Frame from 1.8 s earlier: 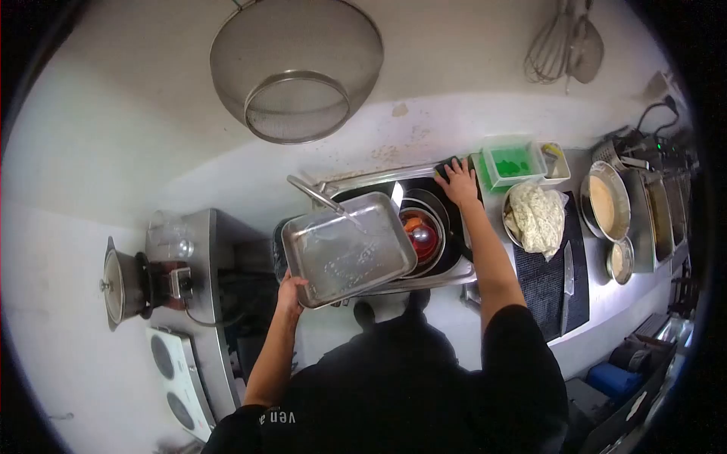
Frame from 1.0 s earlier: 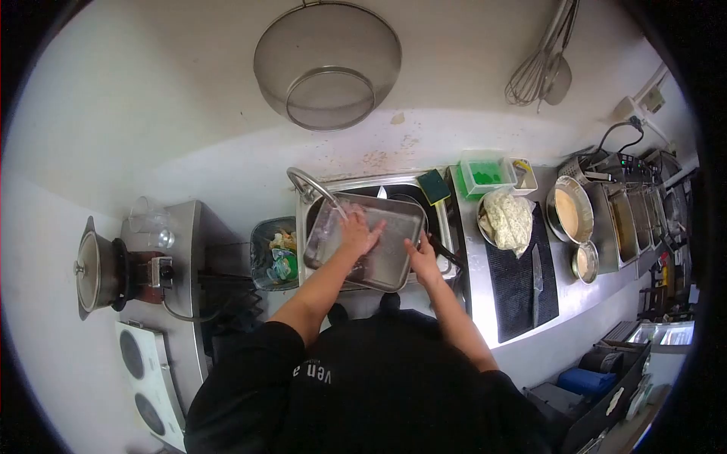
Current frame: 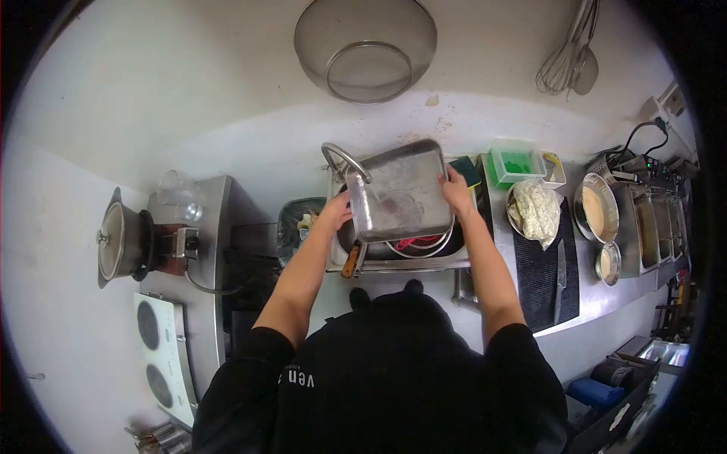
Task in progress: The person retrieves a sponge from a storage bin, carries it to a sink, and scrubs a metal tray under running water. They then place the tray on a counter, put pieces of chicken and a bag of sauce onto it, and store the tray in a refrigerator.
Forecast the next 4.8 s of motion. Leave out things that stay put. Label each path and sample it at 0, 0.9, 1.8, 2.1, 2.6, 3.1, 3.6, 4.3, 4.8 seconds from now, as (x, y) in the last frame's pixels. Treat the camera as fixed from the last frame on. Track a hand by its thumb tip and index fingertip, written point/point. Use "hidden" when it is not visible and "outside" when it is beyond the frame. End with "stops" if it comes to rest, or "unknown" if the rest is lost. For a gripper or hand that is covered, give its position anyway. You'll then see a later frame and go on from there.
rectangular metal tray: (400, 192) (401, 223) (388, 185) (405, 184) (415, 209) (370, 212) (392, 202) (415, 219) (374, 217)
left hand: (347, 186)/(352, 188) (334, 208)/(352, 205) (335, 200)/(350, 205) (355, 201)/(370, 206) (387, 183)/(370, 167) (319, 193)/(330, 203) (338, 205)/(358, 209) (358, 209)/(377, 203) (330, 216)/(325, 189)
right hand: (438, 174)/(440, 163) (454, 247)/(463, 218) (428, 162)/(436, 159) (434, 145)/(445, 145) (463, 181)/(458, 182) (402, 189)/(413, 186) (429, 175)/(434, 177) (479, 196)/(473, 194) (418, 216)/(418, 204)

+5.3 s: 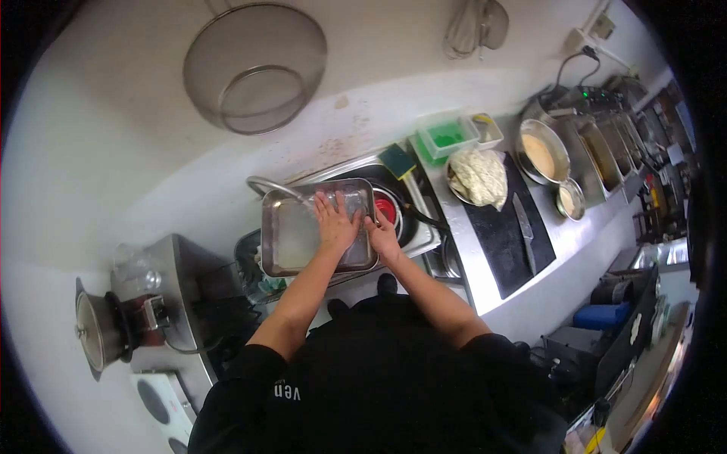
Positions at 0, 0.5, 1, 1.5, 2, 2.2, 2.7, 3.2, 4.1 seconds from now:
rectangular metal tray: (319, 228) (342, 214) (366, 209) (329, 232) (326, 210) (341, 198) (316, 205) (352, 194) (276, 243)
left hand: (356, 209)/(330, 190) (384, 243)/(388, 226) (323, 246)/(321, 234) (284, 214)/(283, 198) (296, 239)/(295, 239) (310, 224)/(314, 229) (268, 214)/(271, 216) (317, 228)/(319, 230) (262, 287)/(234, 267)
right hand: (365, 215)/(369, 201) (390, 204)/(393, 191) (406, 200)/(410, 186) (381, 221)/(375, 219) (363, 180)/(365, 167) (375, 171)/(377, 157) (360, 198)/(358, 192) (389, 164)/(388, 151) (305, 204)/(305, 212)

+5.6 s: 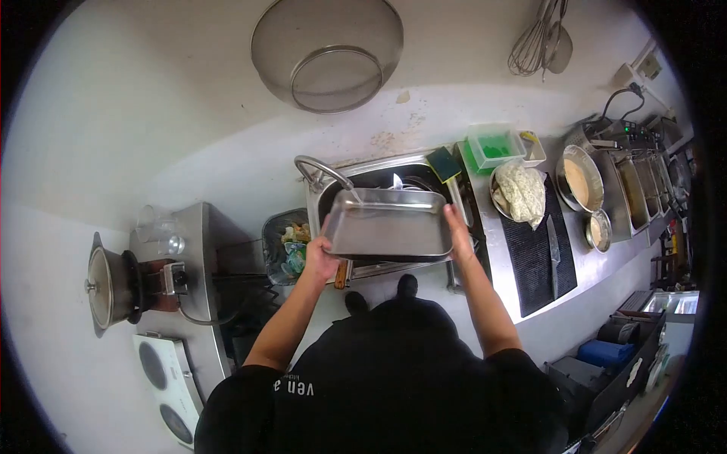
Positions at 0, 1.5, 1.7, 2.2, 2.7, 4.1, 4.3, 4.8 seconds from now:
rectangular metal tray: (389, 225) (439, 237) (457, 252) (526, 284) (520, 283) (533, 275) stops
left hand: (328, 240)/(337, 214) (324, 158)/(329, 155) (354, 182)/(356, 177) (499, 264)/(496, 258) (487, 261)/(488, 247) (522, 192)/(514, 187) (523, 195)/(513, 185) (530, 200)/(519, 187)
right hand: (449, 204)/(441, 202) (477, 266)/(482, 241) (498, 296)/(513, 269) (547, 313)/(543, 309) (566, 298)/(564, 300) (548, 185)/(552, 188) (548, 183)/(544, 193) (543, 189)/(535, 197)

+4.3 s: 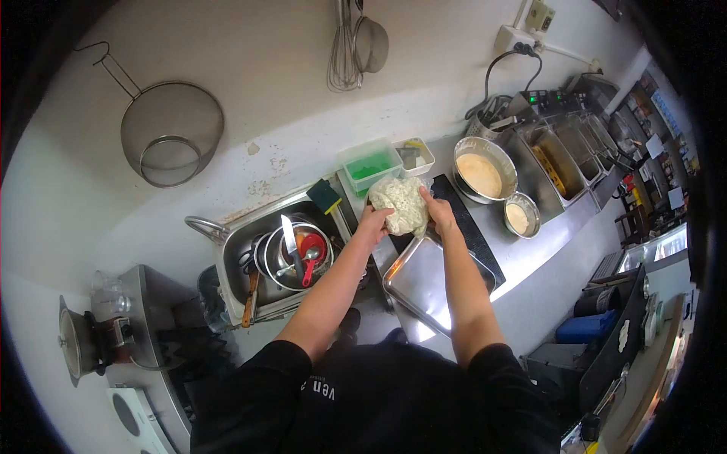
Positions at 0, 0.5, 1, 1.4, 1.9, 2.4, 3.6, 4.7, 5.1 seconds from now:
plastic bag of white herb sauce: (400, 204) (405, 205) (416, 204) (429, 209) (470, 222) (506, 297) (493, 305) (502, 305) (496, 302)
wrapped pale chicken piece: hidden hidden hidden (433, 221) (433, 221) (433, 225) (486, 292) (479, 292) (479, 292)
wrapped orange chicken piece: hidden hidden (386, 197) (386, 197) (386, 197) (386, 197) (386, 197) (425, 225) (449, 273)
left hand: (393, 207)/(385, 200) (401, 210)/(391, 200) (414, 208)/(406, 196) (431, 217)/(415, 197) (423, 223)/(428, 194) (395, 224)/(417, 200) (467, 277)/(471, 260) (420, 227)/(421, 214) (437, 277)/(449, 266)
right hand: (421, 186)/(428, 198) (414, 194)/(415, 204) (427, 196)/(417, 199) (444, 204)/(433, 202) (493, 233)/(476, 217) (529, 311)/(514, 289) (511, 317)/(500, 301) (521, 321)/(509, 301) (517, 317)/(504, 297)

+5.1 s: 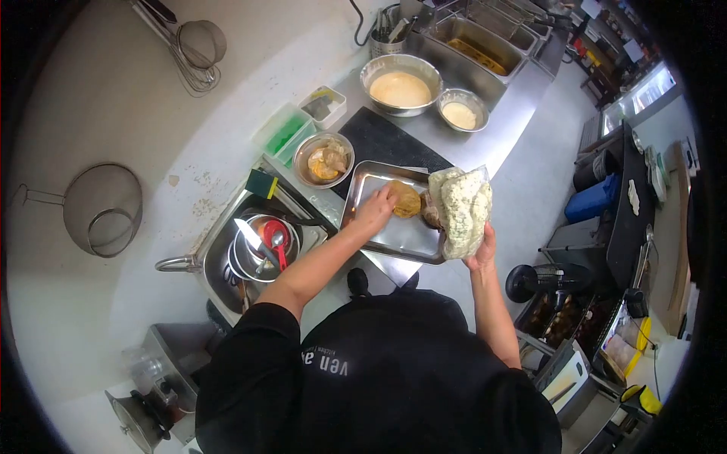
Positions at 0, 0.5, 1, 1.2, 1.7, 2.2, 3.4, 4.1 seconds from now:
plastic bag of white herb sauce: (461, 210) (456, 211) (466, 210) (466, 211) (468, 207) (461, 208) (458, 212) (443, 215)
wrapped brownish chicken piece: (335, 158) (335, 158) (335, 150) (336, 155) (380, 185) (429, 240) (429, 240) hidden
wrapped orange chicken piece: (320, 167) (320, 167) (320, 167) (320, 167) (320, 167) (320, 167) (324, 158) (409, 232)
left hand: (391, 209)/(398, 193) (377, 190)/(380, 176) (344, 156)/(324, 142) (343, 156)/(329, 140) (381, 184)/(374, 175) (382, 194)/(372, 180) (312, 145)/(312, 144) (403, 238)/(406, 228)
right hand: (488, 219)/(466, 202) (482, 219)/(460, 204) (490, 220)/(469, 202) (491, 221)/(469, 204) (493, 216)/(472, 199) (486, 215)/(465, 199) (486, 219)/(463, 205) (466, 219)/(450, 207)

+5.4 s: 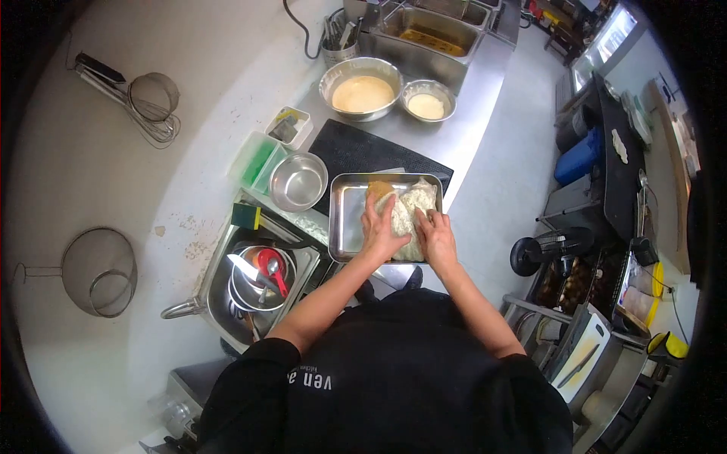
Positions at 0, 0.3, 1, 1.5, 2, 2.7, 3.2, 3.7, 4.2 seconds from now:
rectangular metal tray: (385, 218) (385, 218) (385, 218) (387, 218) (496, 196) (588, 116) (588, 71) (583, 42) (580, 24)
plastic bag of white herb sauce: (409, 218) (403, 221) (391, 222) (384, 229) stops
left hand: (407, 234)/(392, 193) (394, 223)/(381, 186) (380, 235)/(365, 203) (341, 215)/(339, 217) (451, 183)/(447, 189) (576, 103)/(564, 91) (573, 51)/(568, 54) (568, 29)/(567, 31) (568, 14)/(567, 16)
right hand: (421, 228)/(420, 207) (418, 223)/(416, 204) (410, 225)/(407, 221) (435, 223)/(438, 226) (537, 192)/(535, 201) (607, 132)/(603, 137) (605, 85)/(603, 87) (598, 52)/(598, 57) (594, 32)/(594, 36)

